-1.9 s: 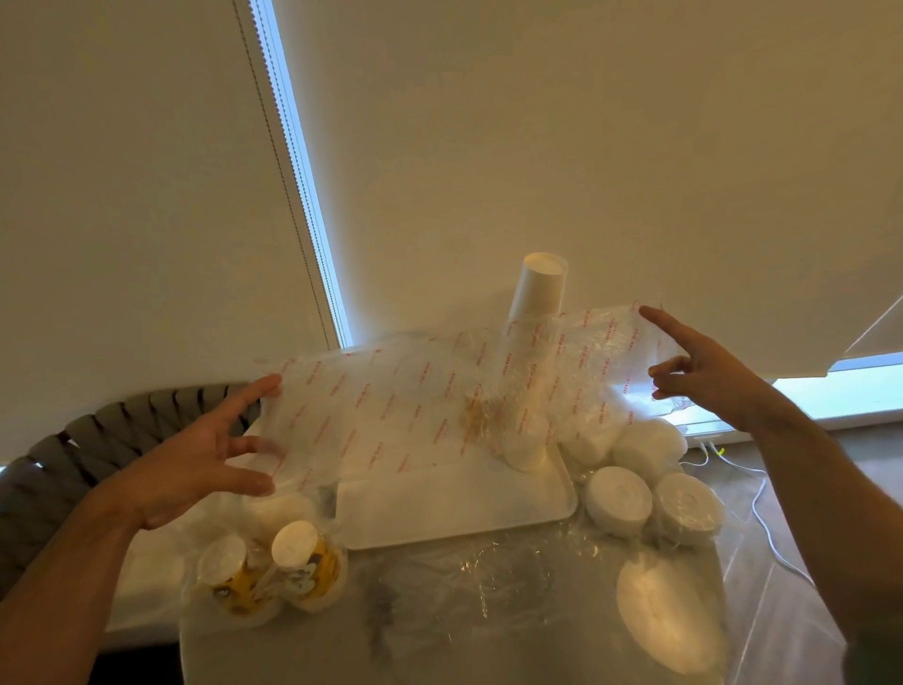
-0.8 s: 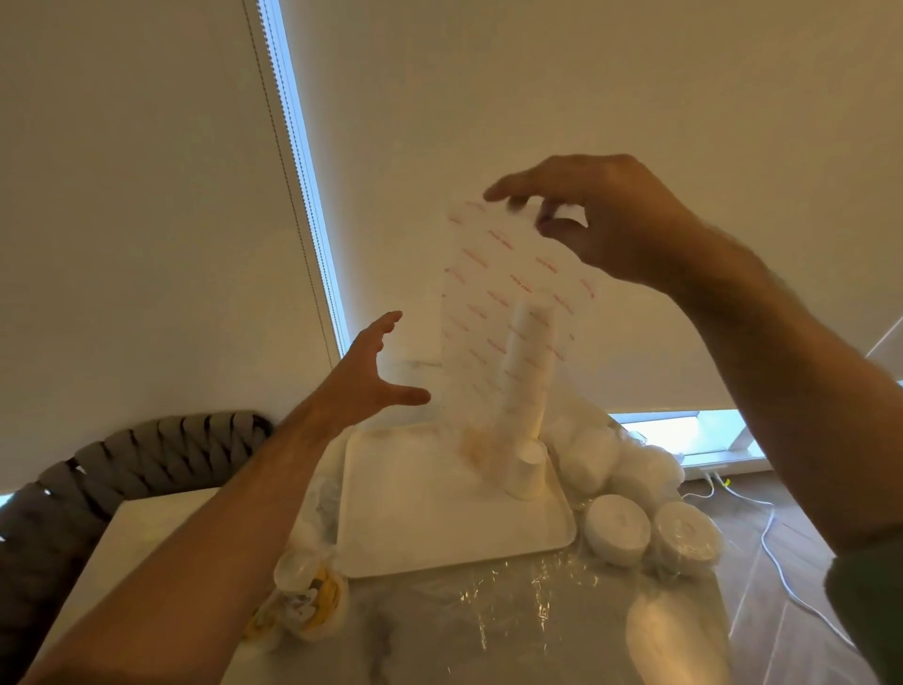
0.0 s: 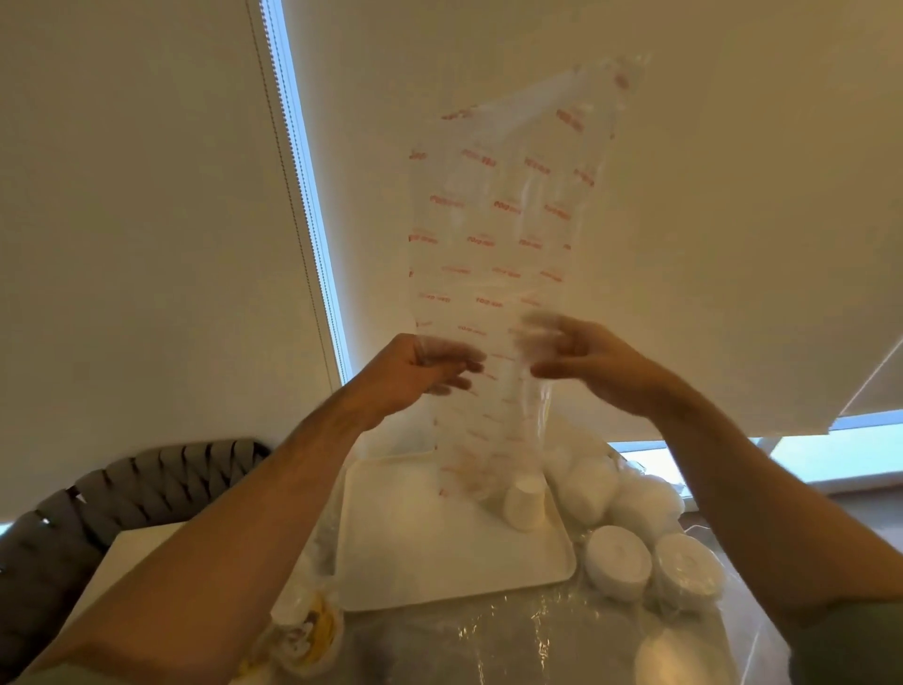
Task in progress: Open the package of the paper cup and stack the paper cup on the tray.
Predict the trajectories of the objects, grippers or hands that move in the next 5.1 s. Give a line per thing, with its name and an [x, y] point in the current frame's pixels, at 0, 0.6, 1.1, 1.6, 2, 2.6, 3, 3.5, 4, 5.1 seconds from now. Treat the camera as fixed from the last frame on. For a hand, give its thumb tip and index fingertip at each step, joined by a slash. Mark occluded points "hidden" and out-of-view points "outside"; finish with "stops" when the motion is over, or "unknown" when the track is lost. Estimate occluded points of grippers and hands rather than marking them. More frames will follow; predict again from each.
clear plastic bag with red print: [497, 275] [506, 419] [472, 395] [477, 456] [486, 463] [456, 454] [450, 460] [455, 461] [464, 435] [465, 406]
left hand: [463, 363]/[478, 354] [410, 340]/[434, 332] [414, 315]/[413, 275] [434, 408]/[443, 342] [419, 424]/[407, 419] [371, 418]/[373, 408] [379, 420]/[368, 416] [366, 414]/[355, 403] [353, 384]/[360, 389] [375, 448]/[376, 353]
right hand: [531, 368]/[520, 322] [529, 346]/[500, 322] [521, 357]/[499, 333] [522, 420]/[501, 400] [538, 421]/[538, 405] [546, 425]/[533, 435] [556, 446]/[546, 431] [563, 413]/[557, 402] [571, 375]/[558, 366] [556, 394]/[550, 347]

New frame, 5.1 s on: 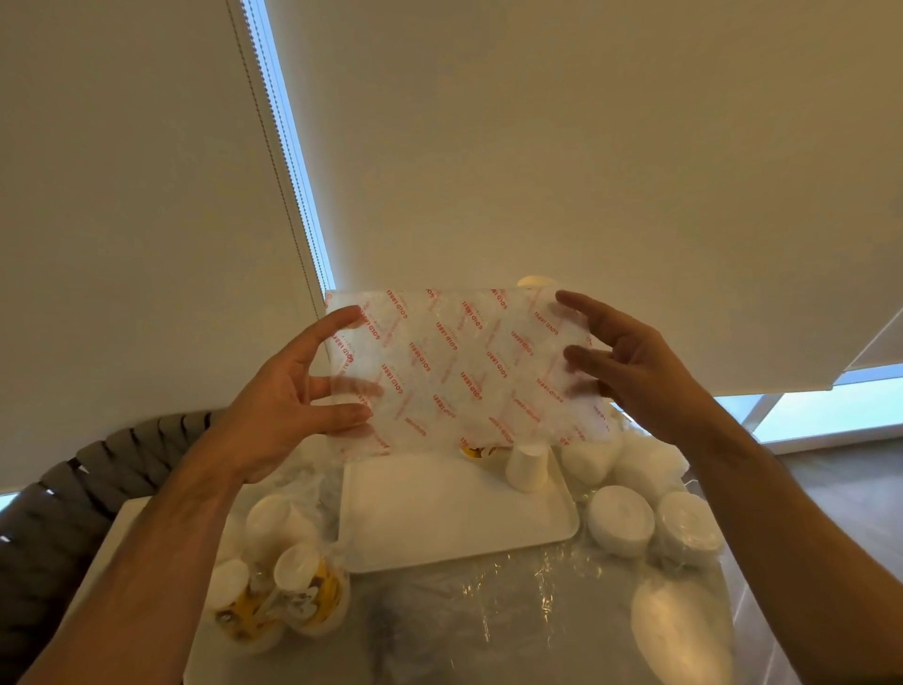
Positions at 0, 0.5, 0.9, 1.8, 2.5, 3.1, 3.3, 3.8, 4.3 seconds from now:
clear plastic bag with red print: [466, 370] [464, 385] [471, 450] [621, 649] [600, 639] [598, 627] [596, 627] [605, 646] [610, 649]
left hand: [370, 417]/[367, 315] [383, 462]/[376, 326] [399, 524]/[396, 394] outside/[537, 594] outside/[525, 586] outside/[575, 604] outside/[574, 601] outside/[571, 610] outside/[559, 605]
right hand: [563, 355]/[556, 305] [567, 405]/[557, 328] [576, 491]/[566, 389] [693, 663]/[687, 591] [586, 665]/[582, 610] [587, 675]/[584, 602] [591, 674]/[583, 600] outside/[623, 582] outside/[639, 593]

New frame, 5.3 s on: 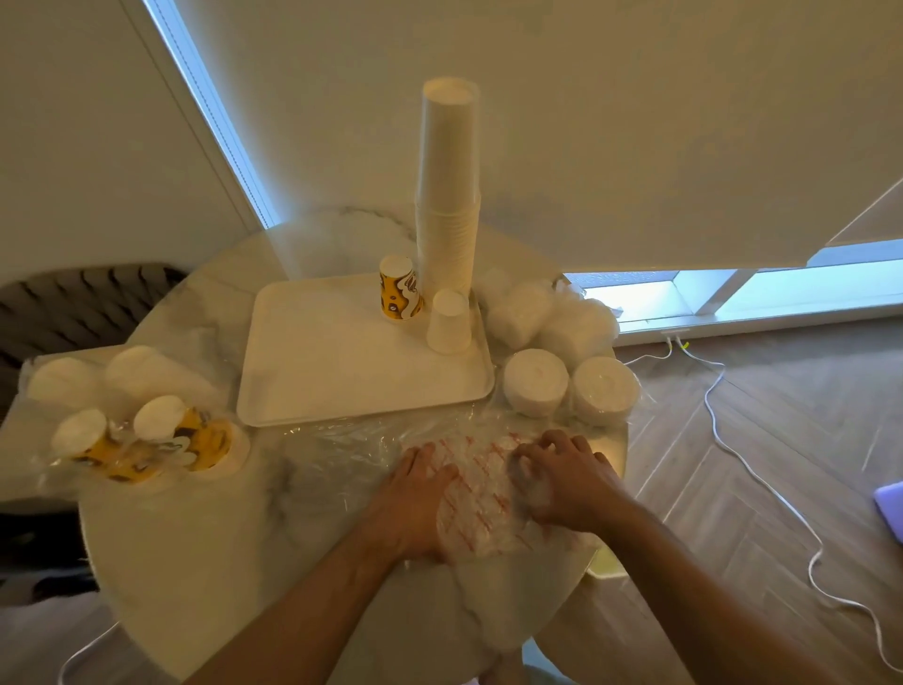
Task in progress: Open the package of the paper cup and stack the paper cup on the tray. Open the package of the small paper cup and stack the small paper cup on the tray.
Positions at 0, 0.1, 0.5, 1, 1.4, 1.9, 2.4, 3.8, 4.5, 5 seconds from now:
clear plastic bag with red print: [491, 494] [487, 497] [447, 492] stops
stack of yellow paper cups in a clear sleeve: [189, 434] [189, 434] [189, 434] [189, 434] [178, 433] [204, 409] [181, 373] [253, 380] [258, 379] [263, 395]
left hand: [456, 553]/[457, 459] [449, 550]/[457, 462] [394, 477]/[402, 437] [115, 442]/[115, 420] [89, 440]/[102, 420] [98, 432]/[88, 398] [110, 417]/[120, 323] [280, 413]/[238, 328] [274, 416]/[223, 329] [267, 436]/[233, 353]
right hand: [516, 506]/[515, 445] [520, 497]/[513, 444] [448, 443]/[435, 417] [159, 408]/[209, 361] [111, 435]/[189, 398] [165, 408]/[207, 392] [190, 421]/[216, 362] [237, 356]/[234, 344] [273, 367]/[287, 344] [311, 307]/[308, 309]

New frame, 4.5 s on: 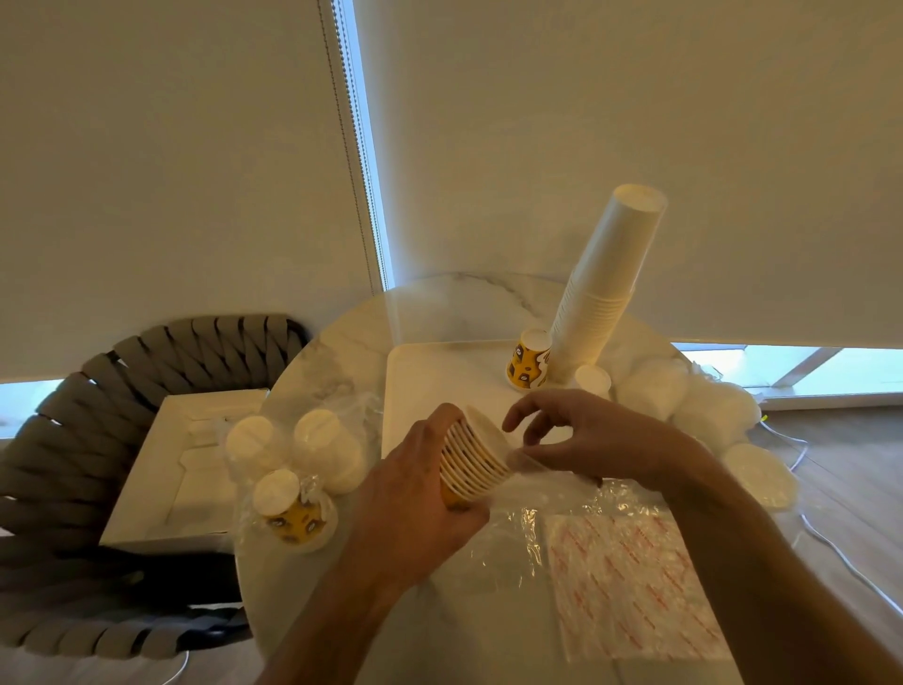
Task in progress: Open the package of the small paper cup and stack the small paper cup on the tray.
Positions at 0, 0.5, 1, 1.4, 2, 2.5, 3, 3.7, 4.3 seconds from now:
stack of yellow paper cups in a clear sleeve: [470, 459] [475, 476] [477, 470] [477, 474] [473, 478] [471, 478] [441, 457] [412, 438] [410, 446]
yellow paper cup with white cartoon: hidden hidden hidden hidden hidden hidden [516, 424] [552, 323] [526, 359]
left hand: [501, 501]/[463, 415] [502, 524]/[477, 439] [490, 523]/[471, 425] [489, 527]/[471, 428] [495, 517]/[470, 424] [497, 514]/[474, 423] [469, 494]/[427, 406] [444, 470]/[394, 396] [441, 476]/[397, 406]
right hand: [506, 453]/[504, 428] [528, 394]/[526, 396] [507, 437]/[523, 473] [532, 376]/[526, 403] [534, 443]/[511, 435] [496, 468]/[482, 444] [534, 466]/[521, 378] [539, 338]/[567, 302] [546, 370]/[537, 340]

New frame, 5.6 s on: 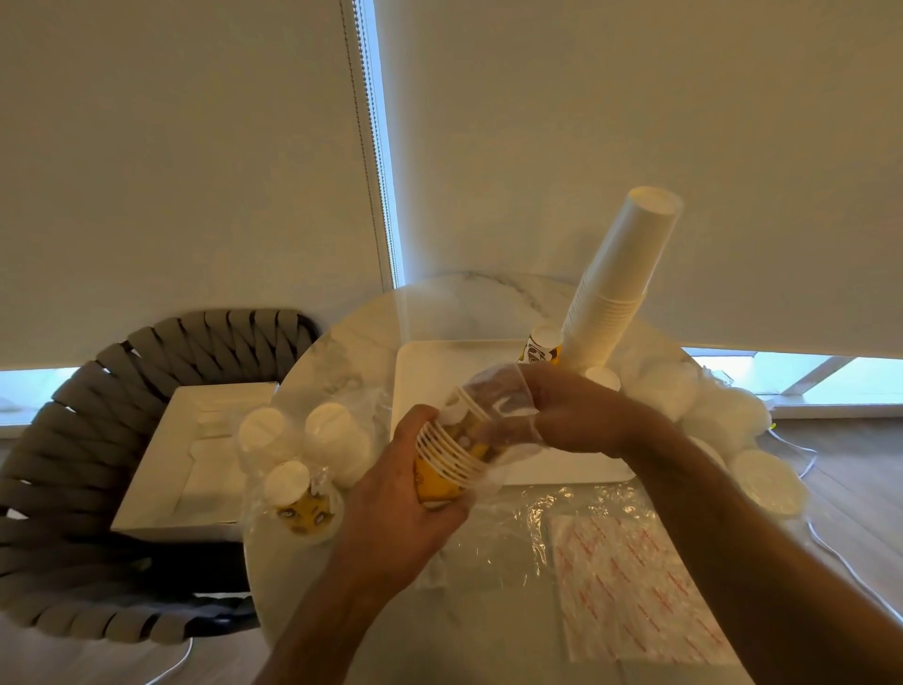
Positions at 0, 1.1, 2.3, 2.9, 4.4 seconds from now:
stack of yellow paper cups in a clear sleeve: [446, 463] [438, 448] [414, 449] [427, 449] [442, 462]
yellow paper cup with brown cartoon: [471, 418] [502, 399] [536, 353] hidden [534, 345]
left hand: [483, 493]/[455, 417] [470, 484]/[425, 403] [446, 491]/[413, 416] [465, 488]/[415, 410] [483, 494]/[441, 395]
right hand: [478, 429]/[462, 406] [486, 460]/[485, 392] [553, 366]/[550, 341] [512, 380]/[493, 389] [472, 427]/[459, 417]

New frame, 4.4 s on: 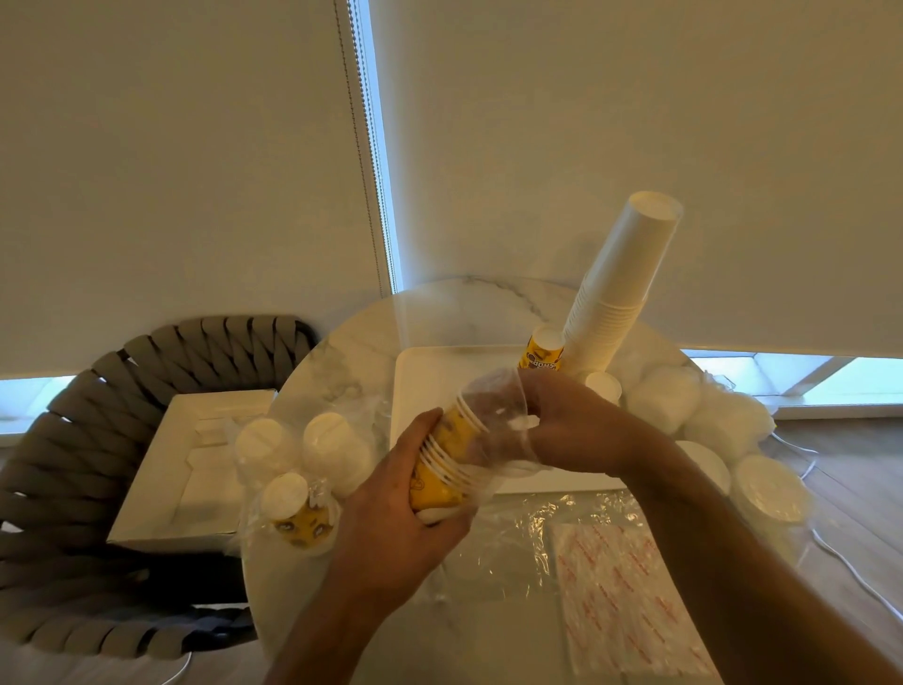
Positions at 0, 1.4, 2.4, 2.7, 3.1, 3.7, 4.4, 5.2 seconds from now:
stack of yellow paper cups in a clear sleeve: [442, 476] [416, 455] [414, 459] [423, 463] [430, 474] [423, 478] [415, 463] [405, 461]
yellow paper cup with white cartoon: [464, 427] [557, 331] [531, 358] stops
yellow paper cup with dark cartoon: hidden hidden hidden hidden hidden [464, 428] [500, 452] [549, 326]
left hand: [485, 509]/[440, 408] [456, 484]/[416, 418] [459, 492]/[392, 414] [466, 498]/[414, 431] [478, 504]/[436, 439] [468, 508]/[419, 426] [460, 489]/[404, 417] [443, 494]/[400, 419]
right hand: [472, 440]/[459, 430] [545, 355]/[569, 304] [547, 340]/[531, 336] [485, 421]/[469, 423] [447, 475]/[428, 449] [480, 440]/[474, 393] [499, 492]/[470, 384] [547, 331]/[563, 304]

